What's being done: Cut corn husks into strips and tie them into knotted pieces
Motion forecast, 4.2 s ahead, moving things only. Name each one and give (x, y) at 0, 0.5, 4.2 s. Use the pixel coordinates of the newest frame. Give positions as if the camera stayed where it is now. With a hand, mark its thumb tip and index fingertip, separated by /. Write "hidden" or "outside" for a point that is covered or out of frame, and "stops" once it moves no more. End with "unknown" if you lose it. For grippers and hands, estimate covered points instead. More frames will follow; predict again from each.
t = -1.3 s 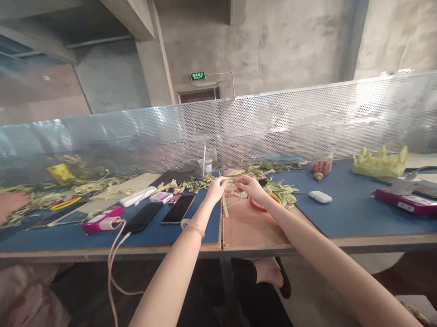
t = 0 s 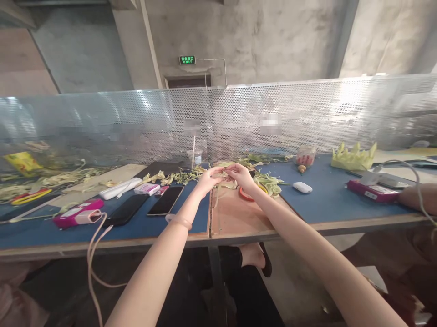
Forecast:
pale green corn husk strip: (224, 181) (225, 181) (201, 199)
left hand: (226, 179)/(225, 168) (227, 181)/(225, 166) (191, 199)/(190, 191)
right hand: (226, 171)/(228, 170) (227, 170)/(227, 170) (215, 196)/(209, 189)

